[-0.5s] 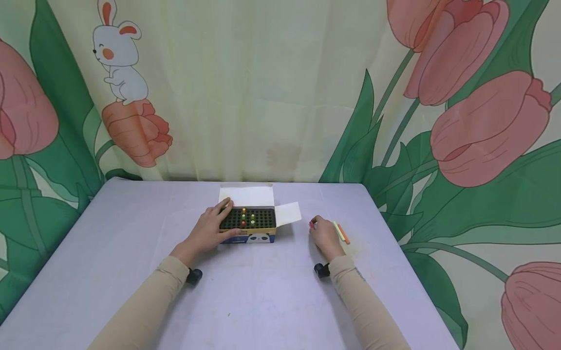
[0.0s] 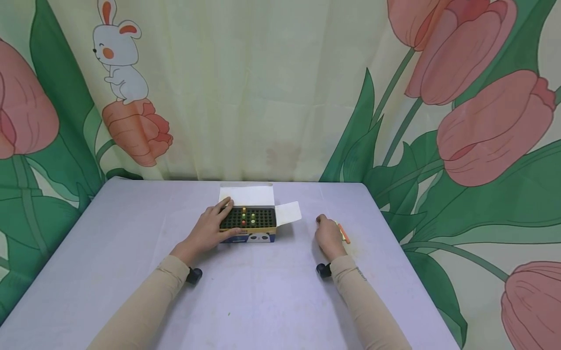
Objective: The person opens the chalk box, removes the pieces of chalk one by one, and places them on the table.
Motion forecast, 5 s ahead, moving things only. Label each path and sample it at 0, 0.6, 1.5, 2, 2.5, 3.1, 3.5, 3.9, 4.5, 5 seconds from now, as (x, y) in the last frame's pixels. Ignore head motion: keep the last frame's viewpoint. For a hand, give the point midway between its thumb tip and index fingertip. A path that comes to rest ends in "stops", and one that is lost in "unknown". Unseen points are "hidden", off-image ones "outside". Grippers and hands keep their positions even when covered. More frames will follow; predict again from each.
right hand: (323, 224) (321, 221) (299, 198) (273, 202) (260, 214) (256, 221) (254, 222) (253, 219) (258, 209) (265, 206)

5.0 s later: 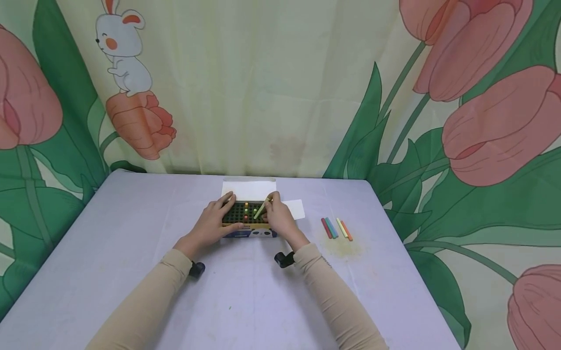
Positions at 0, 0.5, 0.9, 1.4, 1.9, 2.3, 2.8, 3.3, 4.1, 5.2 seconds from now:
pale green chalk stick: (260, 209) (263, 207) (267, 206) (282, 201) (307, 201) (315, 206) (313, 216) (315, 219) hidden hidden
right hand: (268, 201) (271, 199) (272, 195) (287, 190) (310, 193) (317, 201) (311, 217) (317, 220) (325, 223) (324, 221)

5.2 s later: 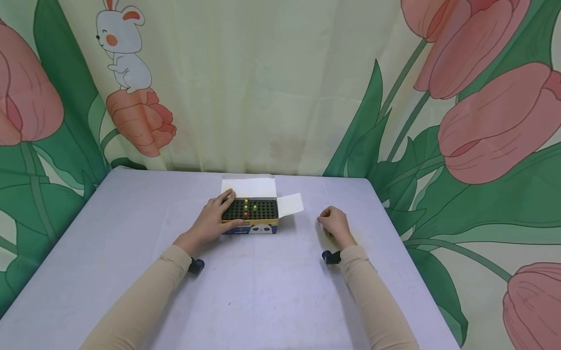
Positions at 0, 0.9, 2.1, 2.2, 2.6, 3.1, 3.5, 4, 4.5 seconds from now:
right hand: (324, 219) (293, 189) (251, 211) (252, 210) (256, 210) (254, 209) (255, 208) (256, 205) (258, 204)

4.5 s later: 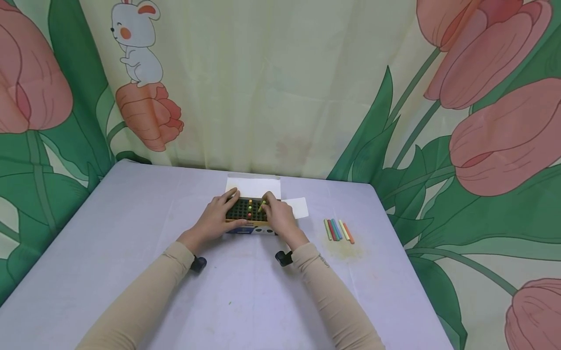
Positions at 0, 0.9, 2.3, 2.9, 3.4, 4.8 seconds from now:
lime green chalk stick: (262, 206) (263, 205) (282, 197) (307, 202) (314, 207) (323, 220)
right hand: (264, 204) (269, 198) (285, 184) (310, 188) (315, 200) (323, 220)

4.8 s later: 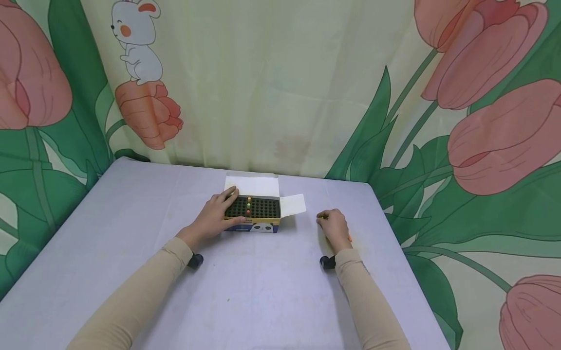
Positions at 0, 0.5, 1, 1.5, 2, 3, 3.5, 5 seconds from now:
right hand: (321, 219) (322, 219) (325, 215) (320, 194) (282, 195) (252, 213) (249, 214) (249, 207)

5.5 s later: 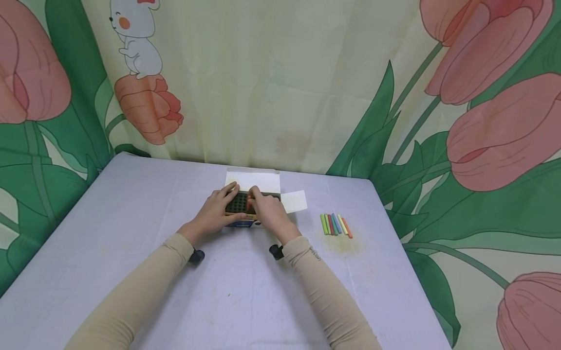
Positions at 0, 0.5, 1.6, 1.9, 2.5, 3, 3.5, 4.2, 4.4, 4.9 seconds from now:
orange chalk stick: (251, 203) (255, 198) (268, 198) (283, 196) (307, 195) (313, 208) (317, 215) (321, 218) (321, 218) (322, 228)
right hand: (250, 200) (261, 190) (271, 187) (284, 186) (310, 187) (316, 201) (319, 213) (323, 219) (323, 219) (321, 210)

